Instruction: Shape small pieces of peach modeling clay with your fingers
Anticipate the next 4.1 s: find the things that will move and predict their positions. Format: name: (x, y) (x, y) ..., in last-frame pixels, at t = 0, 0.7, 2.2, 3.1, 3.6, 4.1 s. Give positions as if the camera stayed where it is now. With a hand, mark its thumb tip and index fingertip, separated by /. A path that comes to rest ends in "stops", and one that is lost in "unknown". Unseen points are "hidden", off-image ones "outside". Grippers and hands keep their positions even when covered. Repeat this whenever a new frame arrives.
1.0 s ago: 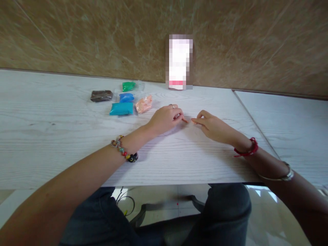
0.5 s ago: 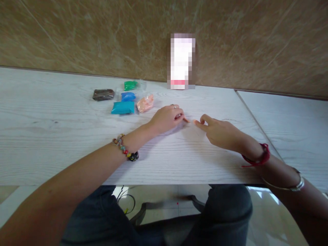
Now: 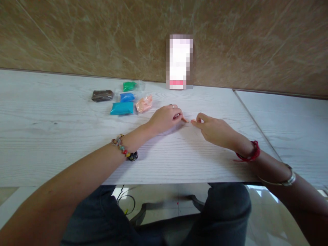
small piece of peach modeling clay: (193, 122) (195, 122) (196, 121) (184, 119) stops
left hand: (180, 116)/(181, 120) (181, 117)/(181, 121) (178, 112)/(178, 117) (175, 111)/(178, 111) (176, 113)/(179, 112) (177, 114)/(180, 113)
right hand: (202, 128)/(191, 126) (203, 126)/(193, 124) (204, 119)/(195, 119) (184, 121)/(187, 121) stops

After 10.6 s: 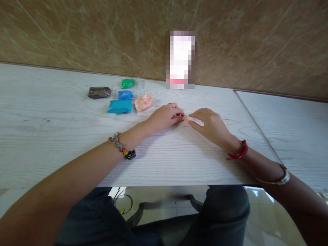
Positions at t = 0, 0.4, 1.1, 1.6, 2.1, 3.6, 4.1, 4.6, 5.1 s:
left hand: (183, 118)/(184, 118) (181, 118)/(183, 118) (181, 119)/(182, 118) (181, 119)/(184, 119) (182, 121)/(182, 120) (185, 122)/(186, 121) (186, 122)/(186, 121) (185, 126)/(186, 127) (186, 126)/(187, 123)
right hand: (190, 122)/(186, 119) (186, 120)/(186, 123) (186, 120)/(185, 122) (187, 121)/(187, 123) (187, 122)/(188, 124) (188, 122)/(188, 124) (188, 121)/(188, 123) (191, 125)/(190, 129) (199, 119)/(199, 121)

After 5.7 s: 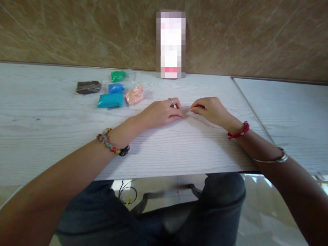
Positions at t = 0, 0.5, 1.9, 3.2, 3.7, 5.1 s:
small piece of peach modeling clay: (183, 115) hidden (175, 114) (178, 115) (179, 115) (177, 113)
left hand: (180, 117)/(183, 118) (179, 119)/(180, 121) (174, 115)/(177, 114) (175, 116)/(175, 115) (179, 117)/(178, 115) (174, 112)/(177, 113)
right hand: (193, 108)/(190, 111) (192, 112)/(190, 112) (182, 120)/(178, 119) (181, 116)/(182, 118) stops

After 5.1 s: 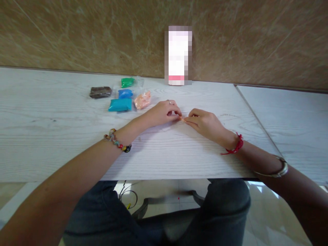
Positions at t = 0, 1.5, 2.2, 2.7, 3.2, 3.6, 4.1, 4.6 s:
small piece of peach modeling clay: (182, 118) (184, 113) (183, 116) (183, 117) (182, 116) (184, 114) (185, 112) (186, 118)
left hand: (179, 117)/(182, 118) (178, 112)/(182, 105) (179, 112)/(181, 109) (179, 114)/(182, 114) stops
right hand: (185, 121)/(184, 123) (187, 114)/(186, 116) (184, 116)/(185, 120) (185, 118)/(189, 124) (185, 118)/(185, 120) (185, 116)/(185, 117) (186, 115)/(187, 119) (186, 119)/(188, 123)

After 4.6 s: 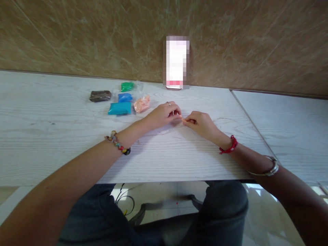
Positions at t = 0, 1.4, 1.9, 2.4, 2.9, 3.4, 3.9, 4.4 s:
small piece of peach modeling clay: (183, 121) (181, 120) (184, 120) (190, 119) (181, 117) stops
left hand: (181, 117)/(180, 116) (182, 124)/(180, 121) (183, 123)/(180, 121) (177, 120)/(176, 119) (180, 118)/(178, 116) (183, 121)/(179, 116) stops
right hand: (184, 122)/(186, 127) (185, 120)/(182, 124) (187, 119)/(185, 123) (193, 115)/(190, 120) (182, 119)/(182, 119) (183, 118)/(183, 120) stops

